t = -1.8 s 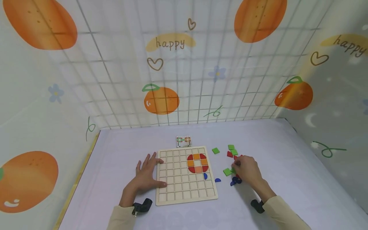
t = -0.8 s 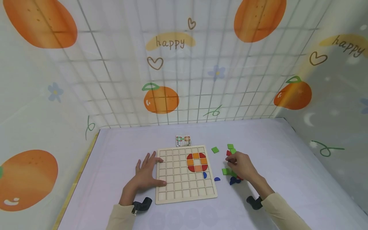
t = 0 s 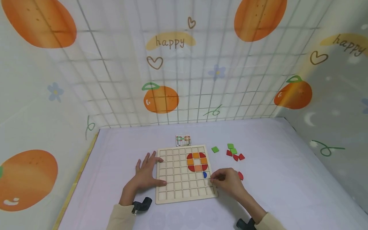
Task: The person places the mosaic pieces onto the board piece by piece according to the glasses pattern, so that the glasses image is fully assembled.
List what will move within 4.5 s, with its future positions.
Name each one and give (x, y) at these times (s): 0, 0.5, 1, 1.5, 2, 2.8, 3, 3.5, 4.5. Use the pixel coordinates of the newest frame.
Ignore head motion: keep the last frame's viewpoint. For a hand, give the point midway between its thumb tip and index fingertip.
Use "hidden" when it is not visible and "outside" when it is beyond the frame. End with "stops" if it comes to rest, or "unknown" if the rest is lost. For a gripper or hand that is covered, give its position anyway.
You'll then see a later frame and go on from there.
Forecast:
blue semicircle mosaic piece: (214, 178) (208, 181) (208, 184) (207, 187) (207, 184) stops
right hand: (209, 179) (206, 182) (204, 184) (204, 188) (206, 183) (203, 186) (204, 187) (202, 185) (207, 181)

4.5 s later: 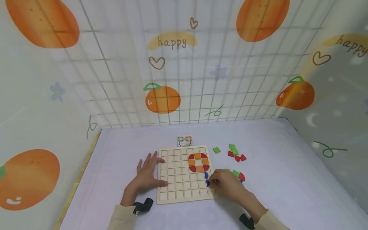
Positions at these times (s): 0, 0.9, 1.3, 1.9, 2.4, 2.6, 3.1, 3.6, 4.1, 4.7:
blue semicircle mosaic piece: hidden (219, 182) (206, 185) (203, 190) (202, 193) stops
right hand: (208, 182) (216, 182) (205, 185) (200, 187) (200, 191) (200, 193) (201, 193) (203, 190) (219, 173) (218, 169)

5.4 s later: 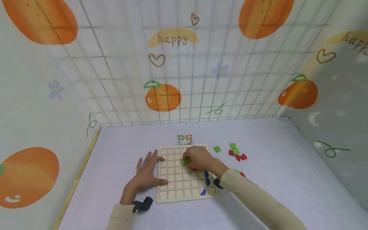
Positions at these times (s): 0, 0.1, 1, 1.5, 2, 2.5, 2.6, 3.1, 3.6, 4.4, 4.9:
green square mosaic piece: (217, 149) (217, 149) (217, 149) (218, 150) (215, 151) (187, 154) (181, 157) (179, 163) stops
right hand: (183, 162) (183, 163) (187, 157) (216, 152) (213, 152) (183, 156) (178, 159) (177, 165) (178, 164) (222, 155) (229, 156)

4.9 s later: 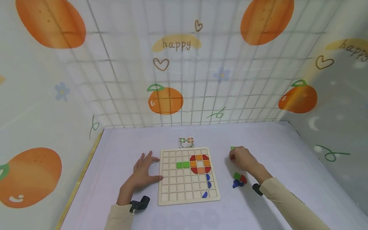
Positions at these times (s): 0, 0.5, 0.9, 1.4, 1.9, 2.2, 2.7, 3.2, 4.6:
red quarter-circle mosaic piece: (232, 156) (233, 157) (216, 152) (191, 147) (182, 153) (180, 157) (178, 159) stops
green square mosaic piece: (233, 148) (233, 148) (233, 148) (233, 148) (233, 148) (233, 148) (233, 148) (233, 148) (201, 144)
right hand: (230, 158) (229, 160) (212, 154) (189, 145) (181, 151) (178, 156) (177, 158) (184, 157) (198, 145)

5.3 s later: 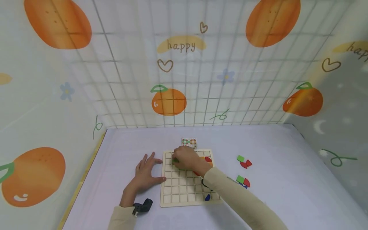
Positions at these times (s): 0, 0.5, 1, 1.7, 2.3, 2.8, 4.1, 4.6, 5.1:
red quarter-circle mosaic piece: (244, 165) (244, 165) (244, 165) (245, 164) (244, 161) (213, 155) (168, 161) stops
right hand: (175, 162) (173, 161) (194, 160) (243, 166) (239, 166) (210, 156) (168, 160) (183, 156) (224, 154)

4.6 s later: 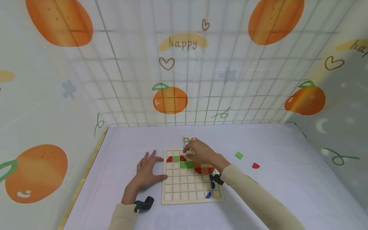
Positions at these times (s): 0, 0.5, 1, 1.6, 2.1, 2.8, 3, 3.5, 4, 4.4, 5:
green square mosaic piece: (239, 155) (238, 155) (237, 154) (194, 152) (170, 164) stops
green square mosaic piece: (241, 177) (241, 177) (241, 177) (241, 177) (241, 177) (241, 177) (241, 177) (241, 176) (241, 174) (243, 175) (219, 164)
right hand: (184, 154) (225, 153) (234, 155) (189, 153) (167, 166) (167, 167) (171, 166) (204, 166) (233, 174) (239, 176) (215, 166)

